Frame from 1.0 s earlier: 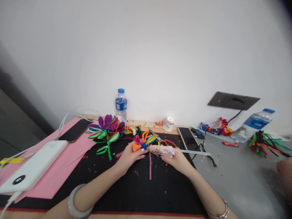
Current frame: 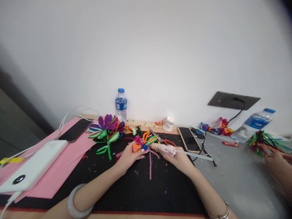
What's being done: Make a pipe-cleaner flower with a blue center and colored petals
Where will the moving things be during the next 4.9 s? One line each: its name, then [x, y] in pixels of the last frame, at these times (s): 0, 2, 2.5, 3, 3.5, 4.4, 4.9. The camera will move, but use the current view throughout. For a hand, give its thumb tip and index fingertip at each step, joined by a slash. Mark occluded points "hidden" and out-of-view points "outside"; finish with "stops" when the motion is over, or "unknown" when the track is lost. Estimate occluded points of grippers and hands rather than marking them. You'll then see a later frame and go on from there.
pipe-cleaner flower with blue center: [144, 145] [144, 143] [138, 138] [128, 131] [128, 131] [132, 134] [132, 134]
pink hot glue gun: [166, 149] [218, 150] stops
green and black pipe-cleaner petal: [138, 130] [138, 130] hidden hidden hidden [150, 130] [143, 132]
left hand: [146, 148]/[144, 144] [146, 148]/[142, 143] [141, 142]/[138, 141] [132, 136]/[131, 133] [131, 135]/[129, 133] [135, 138]/[133, 136] [136, 138]/[133, 136]
right hand: [164, 154]/[158, 147] [214, 151]/[221, 150] [180, 141]/[178, 143] [151, 138]/[147, 137] [140, 128]/[140, 130] [154, 134]/[147, 130] [146, 132]/[147, 130]

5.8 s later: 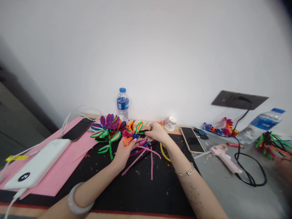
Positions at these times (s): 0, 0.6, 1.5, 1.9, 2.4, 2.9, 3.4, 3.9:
green and black pipe-cleaner petal: [143, 133] [142, 134] [142, 133] [142, 134] [141, 136] [141, 136] [140, 137] [145, 139]
right hand: [146, 135]/[148, 133] [147, 135]/[148, 136] [145, 136]/[147, 137] [146, 136]/[147, 139] [145, 137]/[145, 141] [144, 138]/[145, 142] [144, 139]/[145, 142] [146, 135]/[148, 133]

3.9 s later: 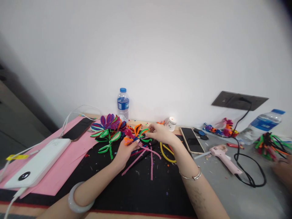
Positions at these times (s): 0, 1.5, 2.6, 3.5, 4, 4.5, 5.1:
pipe-cleaner flower with blue center: [136, 137] [140, 143] [142, 146] [143, 147] [143, 147] [144, 148] [144, 143]
green and black pipe-cleaner petal: [146, 139] [150, 151] [148, 158] [149, 158] [149, 159] [147, 162] [135, 150]
left hand: [139, 140]/[138, 137] [145, 147]/[142, 147] [146, 150]/[143, 151] [144, 144]/[144, 148] [148, 151]/[148, 149] [148, 154]/[146, 154] [140, 142]/[142, 144]
right hand: [146, 135]/[148, 133] [148, 137]/[149, 139] [146, 139]/[146, 139] [147, 139]/[148, 140] [147, 140]/[146, 139] [147, 141]/[144, 142] [149, 136]/[149, 134]

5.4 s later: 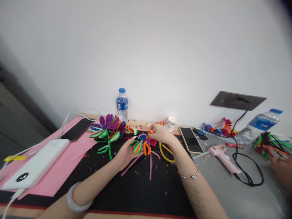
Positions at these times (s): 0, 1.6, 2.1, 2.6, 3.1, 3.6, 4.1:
pipe-cleaner flower with blue center: [144, 141] [146, 146] [145, 148] [145, 150] [145, 148] [147, 150] [148, 152]
pink hot glue gun: [220, 153] [219, 151] [215, 146] [210, 139] [167, 141] [167, 146] [166, 147]
green and black pipe-cleaner petal: [134, 144] [141, 136] [141, 137] [143, 140] [141, 139] [143, 140] [145, 142]
left hand: [136, 138]/[140, 140] [138, 140]/[140, 142] [140, 145]/[140, 142] [140, 148]/[142, 143] [142, 149]/[143, 144] [145, 153]/[146, 146] [147, 155]/[148, 145]
right hand: [150, 135]/[151, 132] [216, 156]/[219, 147] unknown

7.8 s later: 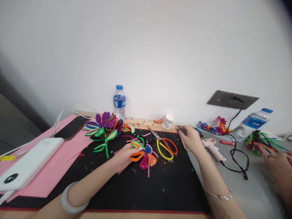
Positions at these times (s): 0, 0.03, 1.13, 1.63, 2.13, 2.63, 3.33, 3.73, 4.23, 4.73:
green, orange and white striped petal: [125, 129] [125, 129] [127, 128] [151, 124] [159, 137] [165, 139] [158, 145] [156, 147] stops
right hand: [182, 131]/[180, 130] [177, 131]/[174, 130] [132, 126]/[133, 130] [153, 127]/[149, 123] [163, 140]/[161, 135] [163, 140]/[159, 137] [159, 145]/[161, 142] [157, 148]/[160, 147] [156, 149]/[160, 150] [156, 149]/[160, 150]

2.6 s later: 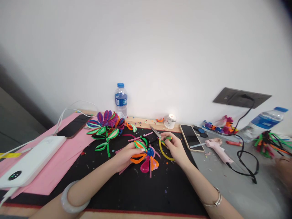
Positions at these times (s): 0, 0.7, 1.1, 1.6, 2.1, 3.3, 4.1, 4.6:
green, orange and white striped petal: [167, 139] [161, 145] [158, 148] [157, 149] [157, 149] [156, 147] stops
right hand: [165, 139]/[161, 136] [161, 145]/[163, 142] [159, 148]/[162, 147] [158, 149]/[162, 150] [158, 149]/[162, 150] [158, 147]/[158, 144] [160, 144]/[159, 145] [159, 145]/[161, 147]

